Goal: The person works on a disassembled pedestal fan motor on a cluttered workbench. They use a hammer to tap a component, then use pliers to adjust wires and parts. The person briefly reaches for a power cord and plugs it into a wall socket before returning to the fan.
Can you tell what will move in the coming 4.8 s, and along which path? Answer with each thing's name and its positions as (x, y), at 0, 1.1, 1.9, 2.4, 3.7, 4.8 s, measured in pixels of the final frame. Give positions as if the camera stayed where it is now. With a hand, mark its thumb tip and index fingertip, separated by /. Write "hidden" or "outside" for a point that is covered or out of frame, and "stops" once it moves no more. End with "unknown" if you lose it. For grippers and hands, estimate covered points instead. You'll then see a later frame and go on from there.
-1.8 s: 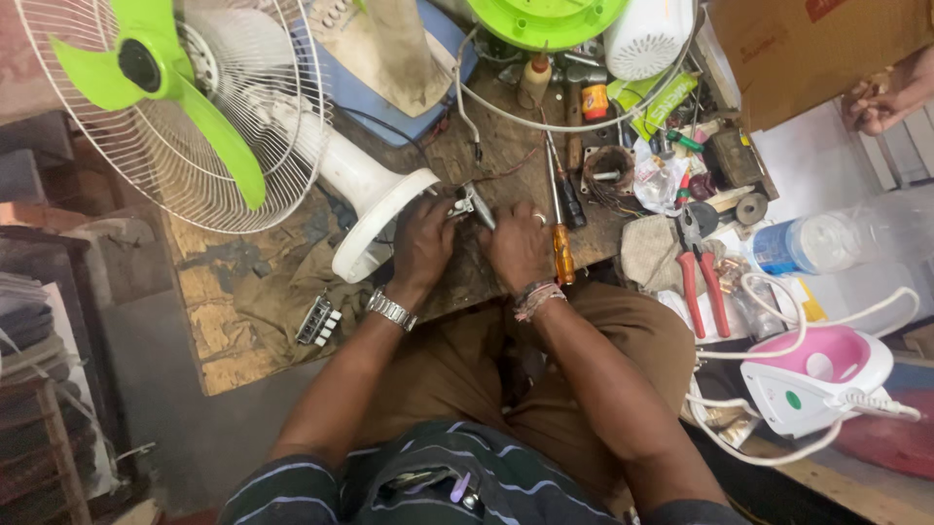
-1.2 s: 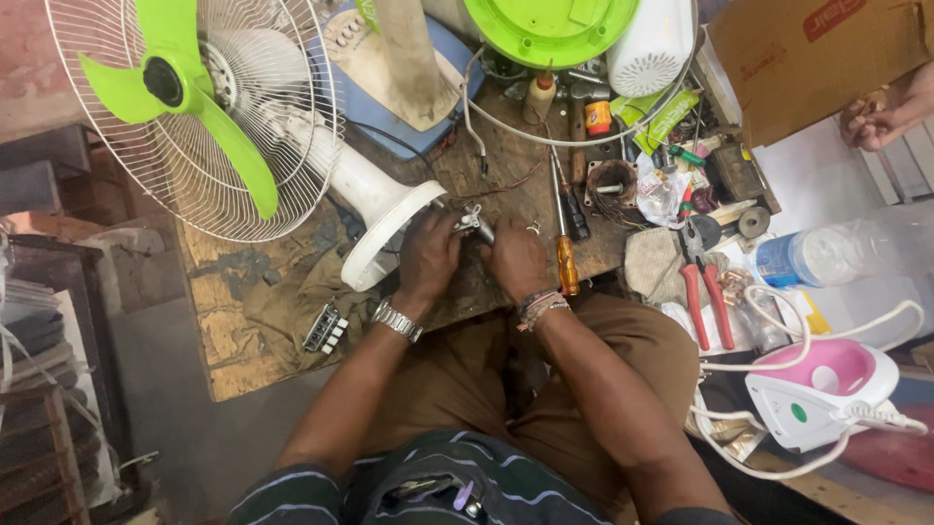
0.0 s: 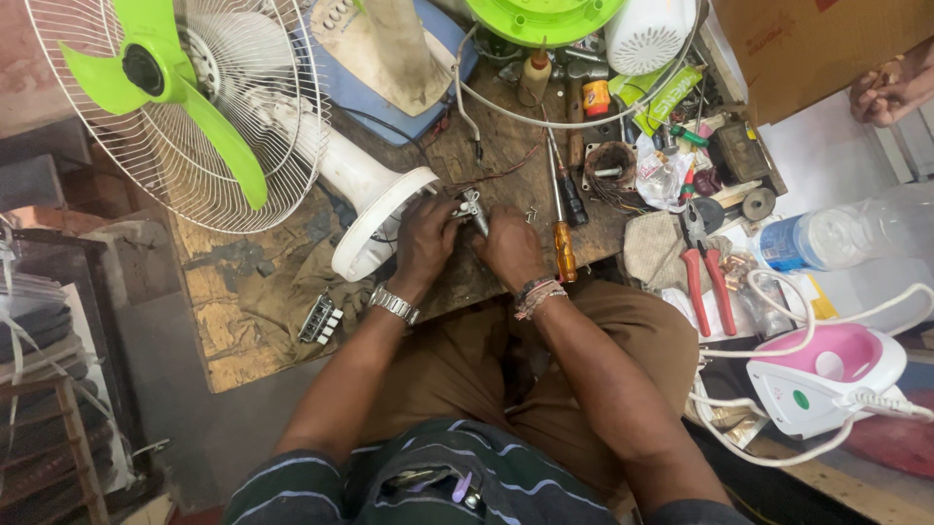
push-button fan switch with white buttons: (463, 209) (461, 209) (429, 194) (429, 195) (461, 203) (469, 199)
metal socket tube: (477, 214) (479, 216) (457, 225) (470, 205) (485, 202) (481, 207)
left hand: (455, 221)/(455, 204) (456, 217)/(455, 200) (442, 196)/(440, 174) (444, 197)/(438, 171) (459, 215)/(454, 196) (462, 211)/(465, 192)

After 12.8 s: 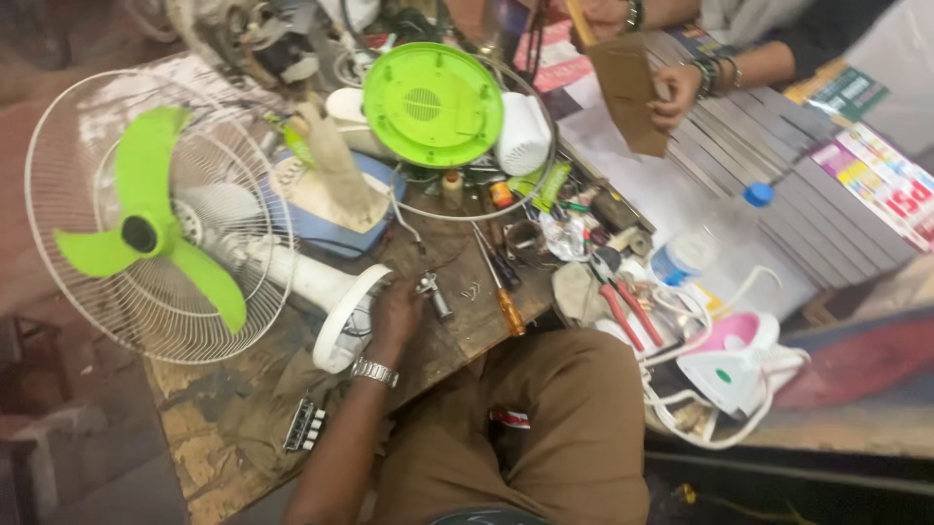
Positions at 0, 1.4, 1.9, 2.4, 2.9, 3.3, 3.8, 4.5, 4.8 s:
push-button fan switch with white buttons: (422, 287) (417, 306) (413, 308) (418, 308) (422, 306) (424, 298) stops
wooden-handled hammer: (489, 219) hidden hidden (495, 208) (498, 217) (490, 227) (489, 251) (490, 271) (462, 294)
small orange and yellow container: (501, 194) (501, 194) (501, 194) (501, 194) (486, 223) stops
left hand: (423, 296)/(420, 279) (414, 315)/(409, 301) (408, 320)/(406, 299) (419, 317)/(414, 298) (417, 318)/(417, 295) (419, 311)/(418, 289) (415, 309)/(418, 290) (412, 305)/(425, 293) (406, 307)/(420, 285)
right hand: (860, 397)/(908, 389) (489, 241)/(482, 229) (482, 232)/(484, 223) (494, 219)/(495, 206) (489, 217)/(514, 195) (491, 229)/(504, 201) (500, 250)/(513, 260) (489, 295)/(499, 271) (465, 318)/(475, 287)

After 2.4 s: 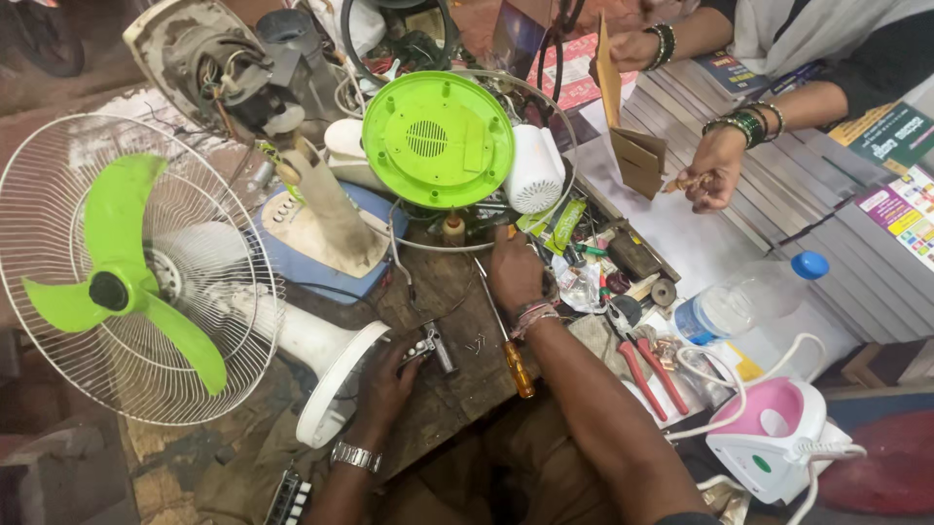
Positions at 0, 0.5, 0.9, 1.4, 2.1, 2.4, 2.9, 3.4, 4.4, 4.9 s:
push-button fan switch with white buttons: (419, 349) (423, 347) (425, 342) (426, 337) (430, 332) (423, 333) (410, 348) (412, 352) (431, 336) (432, 335)
wooden-handled hammer: (504, 241) (506, 252) (498, 265) (496, 289) (497, 315) (466, 336) (480, 301) (490, 295) stops
small orange and yellow container: (508, 232) (494, 260) (502, 259) stops
right hand: (502, 251)/(504, 237) (497, 252)/(524, 228) (498, 267)/(513, 237) (508, 288)/(521, 298) (495, 342)/(506, 314) (469, 362)/(480, 328) (484, 332)/(488, 297) (454, 328)/(457, 313) (453, 342)/(433, 314) (465, 339)/(444, 312)

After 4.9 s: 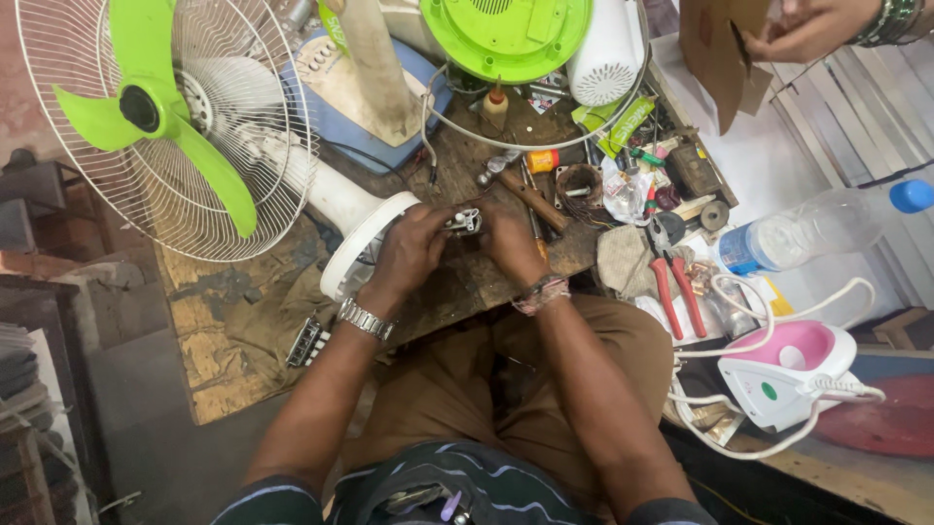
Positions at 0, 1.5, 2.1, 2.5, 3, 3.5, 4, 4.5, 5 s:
wooden-handled hammer: (525, 193) (504, 222) (499, 225) (497, 223) (503, 219) (496, 222) (505, 213) (494, 221) (500, 288)
right hand: (490, 235)/(474, 204) (515, 249)/(510, 217) (509, 255)/(506, 225) (506, 256)/(498, 223) (512, 246)/(510, 217) (503, 253)/(498, 223) (516, 244)/(512, 214) (502, 249)/(496, 220) (517, 298)/(497, 281)

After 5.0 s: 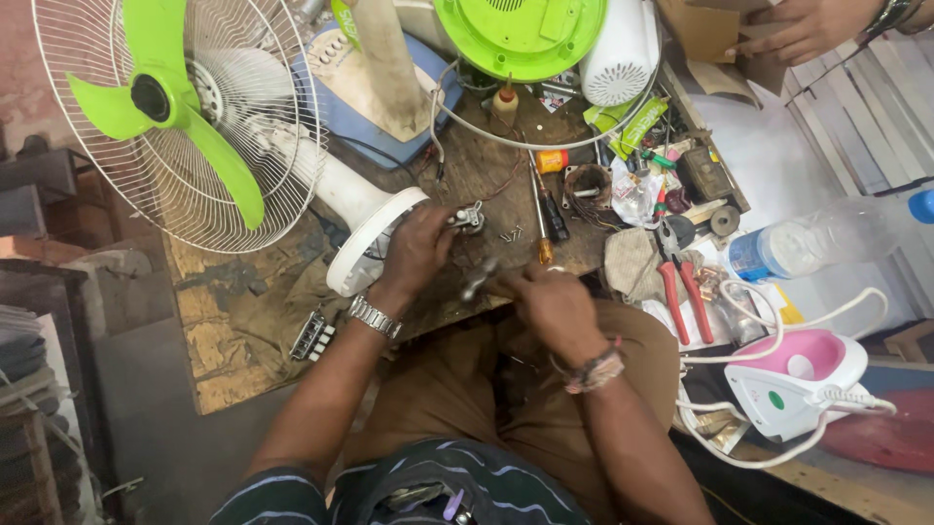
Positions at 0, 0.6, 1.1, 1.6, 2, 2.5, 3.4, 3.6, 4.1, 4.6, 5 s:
push-button fan switch with white buttons: (464, 219) (449, 213) (437, 216) (437, 215) (437, 218) (460, 234) (475, 229) (477, 229) (477, 237) (460, 245) (439, 203)
wooden-handled hammer: (505, 287) (468, 291) stops
left hand: (450, 232)/(453, 210) (452, 225)/(450, 207) (439, 227)/(442, 200) (436, 226)/(439, 199) (444, 229)/(442, 209) (454, 245)/(452, 227) (473, 239)/(478, 217) (473, 237)/(477, 216) (482, 254)/(482, 217) (471, 256)/(464, 216) (454, 214)/(438, 188)
right hand: (522, 298)/(502, 280) (470, 239)/(484, 203) (467, 239)/(481, 215) (468, 241)/(470, 206) (481, 242)/(481, 220) (486, 225)/(483, 230) (501, 220)/(489, 215) (500, 219)/(489, 218) (497, 219)/(489, 215) (491, 221)/(493, 206) (510, 212)/(517, 190)

